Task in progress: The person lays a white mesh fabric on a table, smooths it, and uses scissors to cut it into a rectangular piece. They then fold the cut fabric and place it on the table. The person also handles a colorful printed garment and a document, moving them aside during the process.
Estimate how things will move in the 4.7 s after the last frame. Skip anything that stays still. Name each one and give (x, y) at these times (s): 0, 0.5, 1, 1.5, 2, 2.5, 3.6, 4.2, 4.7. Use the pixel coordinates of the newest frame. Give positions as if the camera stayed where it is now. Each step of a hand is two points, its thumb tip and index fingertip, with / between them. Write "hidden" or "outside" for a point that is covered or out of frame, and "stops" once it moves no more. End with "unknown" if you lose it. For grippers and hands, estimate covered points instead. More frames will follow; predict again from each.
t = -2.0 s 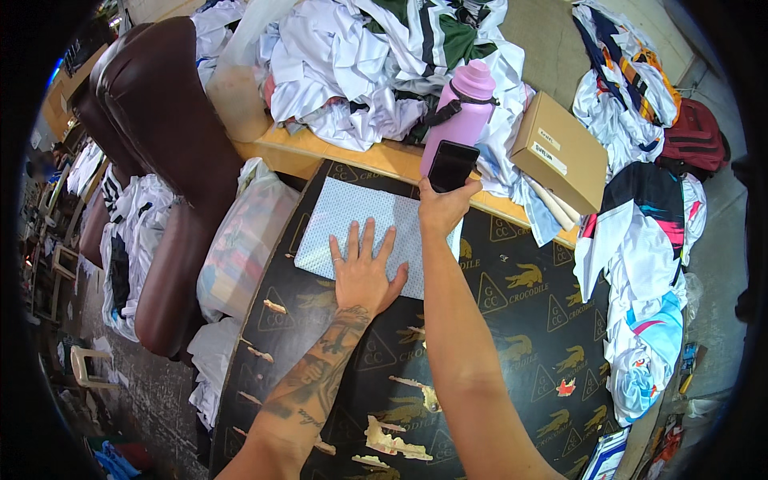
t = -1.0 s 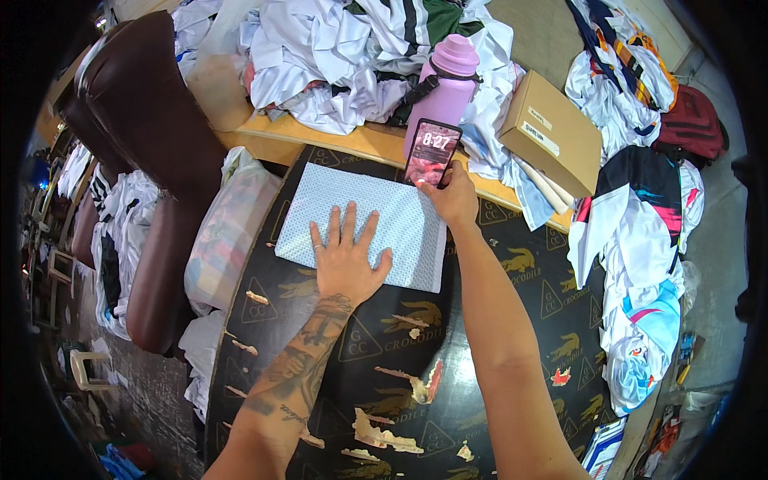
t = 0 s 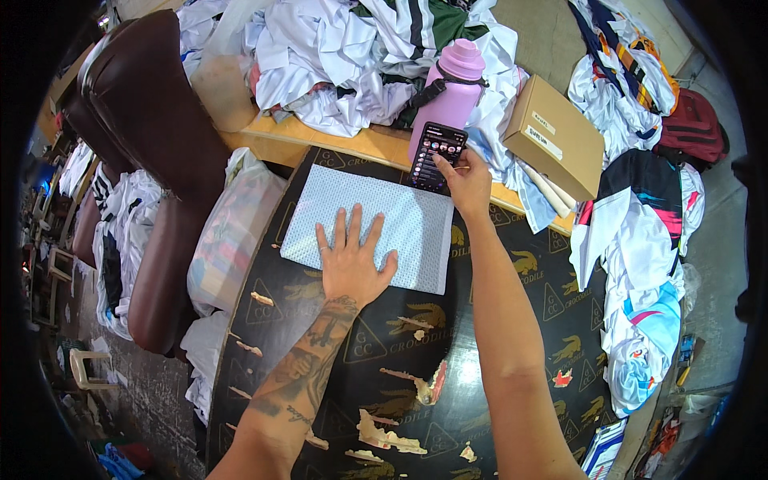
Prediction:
black, pink and white garment: (625, 204) (625, 204) (625, 204) (625, 204) (625, 204) (625, 204) (622, 210) (494, 457) outside
right hand: (435, 156)/(448, 162) (452, 152)/(462, 153) (458, 145)/(473, 146) (408, 168)/(463, 156) (430, 256)/(482, 225) (435, 458)/(463, 429) (633, 237)/(630, 242) outside/(538, 479) outside

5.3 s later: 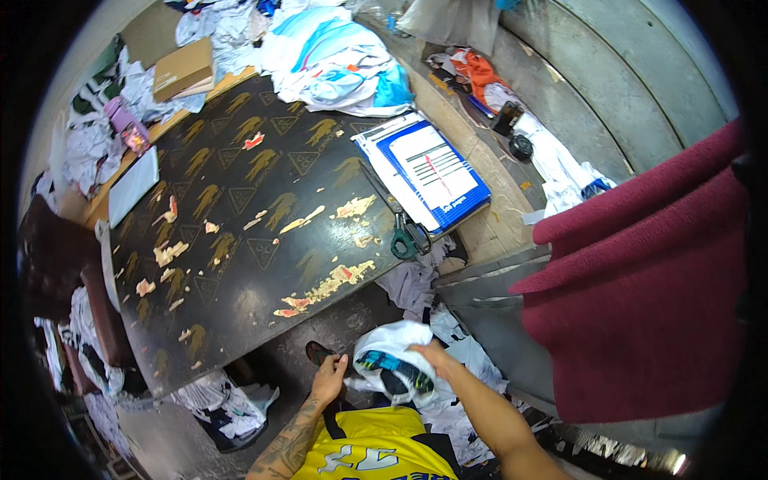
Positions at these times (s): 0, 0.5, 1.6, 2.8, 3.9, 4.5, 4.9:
white plastic bag: (139, 336) (139, 336) (139, 336) (152, 352) (137, 353) (119, 228) (118, 231)
left hand: (345, 357)/(337, 358) (292, 429)/(290, 431) (315, 408)/(320, 411) (149, 346)/(150, 344) (113, 358)/(114, 354) (144, 312)/(133, 310) (142, 311)/(132, 310)
right hand: (402, 349)/(403, 336) (436, 325)/(436, 308) (283, 287)/(261, 261) (141, 337)/(144, 329) (129, 322)/(124, 313) (110, 213)/(97, 206) (106, 207)/(98, 186)

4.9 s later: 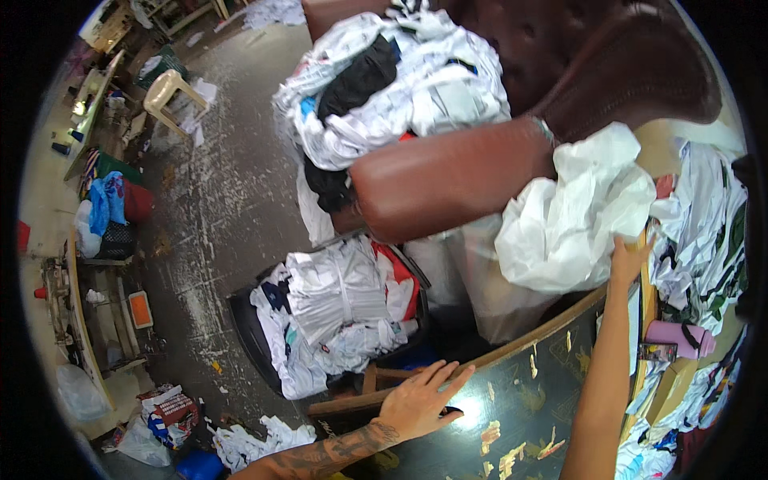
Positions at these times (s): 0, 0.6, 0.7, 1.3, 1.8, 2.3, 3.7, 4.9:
white plastic bag: (574, 214) (585, 225) stops
blue, red and white garment: (407, 136) (407, 136) (407, 136) (407, 136) (409, 141) (441, 114) outside outside
left hand: (463, 412)/(470, 365) (295, 234)/(294, 227) (296, 212)/(294, 208) (303, 158)/(284, 156) (409, 144)/(403, 141) (460, 157)/(454, 161) (428, 451)/(459, 449) outside
right hand: (621, 236)/(653, 230) (397, 344)/(415, 333) (397, 342)/(416, 335) (400, 351)/(418, 348) (390, 356)/(411, 355) (389, 354)/(409, 350) outside outside

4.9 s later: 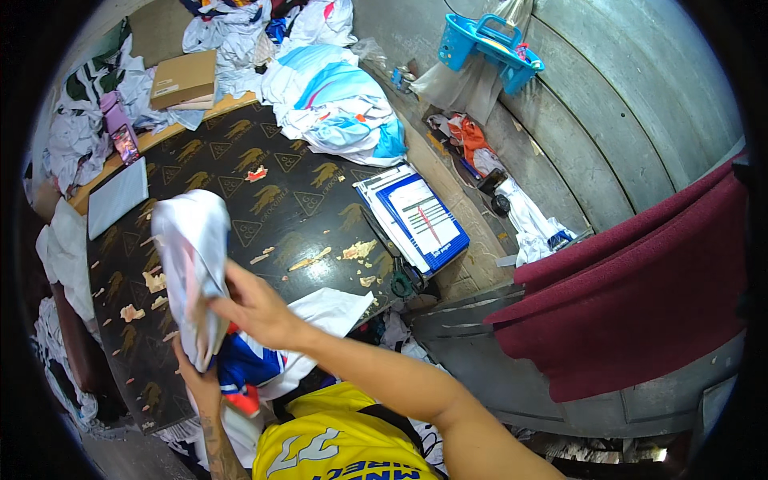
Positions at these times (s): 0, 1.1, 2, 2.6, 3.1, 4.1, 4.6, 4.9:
blue, red and white garment: (222, 324) (209, 291) stops
printed paper sheet: (425, 220) (402, 221) (399, 212) (400, 209) (397, 217) (401, 212) stops
red pen: (427, 223) (415, 251) (416, 255) (435, 244) (447, 228) (480, 216) stops
left hand: (214, 354)/(177, 326) (333, 232)/(378, 231) (329, 223)/(385, 222) (330, 219)/(388, 218) (331, 219)/(383, 216) (336, 236)/(333, 237) (342, 241)/(338, 240) (343, 242)/(339, 243)
right hand: (220, 310)/(209, 273) (409, 283)/(405, 270) (405, 296)/(402, 272) (410, 281)/(420, 250) (424, 249)/(431, 245) (460, 223)/(461, 223) stops

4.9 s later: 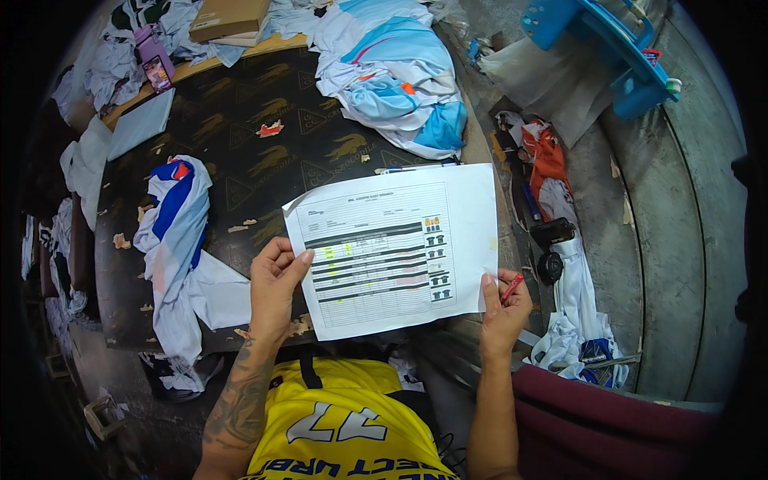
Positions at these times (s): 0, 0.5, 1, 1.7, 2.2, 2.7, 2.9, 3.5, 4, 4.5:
blue, red and white garment: (180, 250) (180, 250) (180, 250) (180, 250) (197, 282) (150, 303) (118, 312) (69, 273) (56, 235) (56, 235)
printed paper sheet: (394, 251) (383, 255) (423, 245) (445, 231) (434, 232) stops
red pen: (511, 287) (509, 286) (474, 256) (446, 237) (445, 248) stops
left hand: (309, 253)/(308, 250) (315, 253)/(317, 252) (340, 256)/(337, 246) (215, 285)/(172, 260) (169, 296)/(155, 267) (154, 315)/(164, 302) (117, 322)/(115, 309) (47, 279)/(52, 274) (148, 217)/(135, 200) (184, 188)/(164, 177)
right hand: (488, 275)/(490, 273) (479, 279)/(501, 267) (457, 257)/(459, 260) (447, 245)/(455, 233) (218, 297)/(219, 233) (158, 323)/(160, 289) (122, 341)/(121, 303) (191, 316)/(187, 267) (183, 278)/(187, 244) (252, 81)/(260, 65)

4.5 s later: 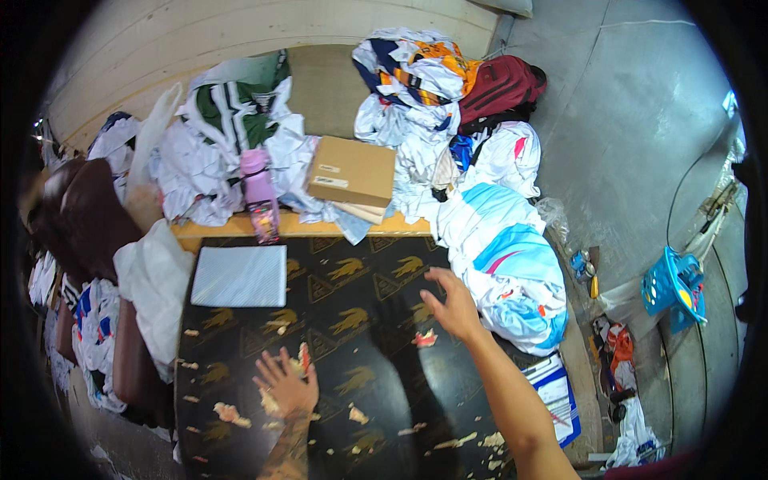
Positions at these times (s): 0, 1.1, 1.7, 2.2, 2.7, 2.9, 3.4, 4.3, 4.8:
orange, navy and white jersey: (414, 67) (417, 71) (423, 82) (459, 173) (431, 354) (442, 383) (369, 462) (353, 390) (361, 377)
brown cardboard box: (352, 172) (352, 172) (352, 172) (352, 172) (352, 172) (352, 172) (352, 172) (342, 252) (371, 172)
left hand: (310, 370)/(280, 351) (299, 383)/(273, 364) (298, 384)/(272, 364) (306, 376)/(276, 357) (418, 393)/(377, 364) (417, 446)/(406, 419) outside (332, 422)/(314, 412) (329, 423)/(314, 414)
right hand: (424, 298)/(430, 280) (410, 113)/(419, 101) (425, 136)/(434, 133) (479, 320)/(475, 304) outside outside (415, 421)/(426, 389) (368, 238)/(385, 249) (393, 175)/(380, 194)

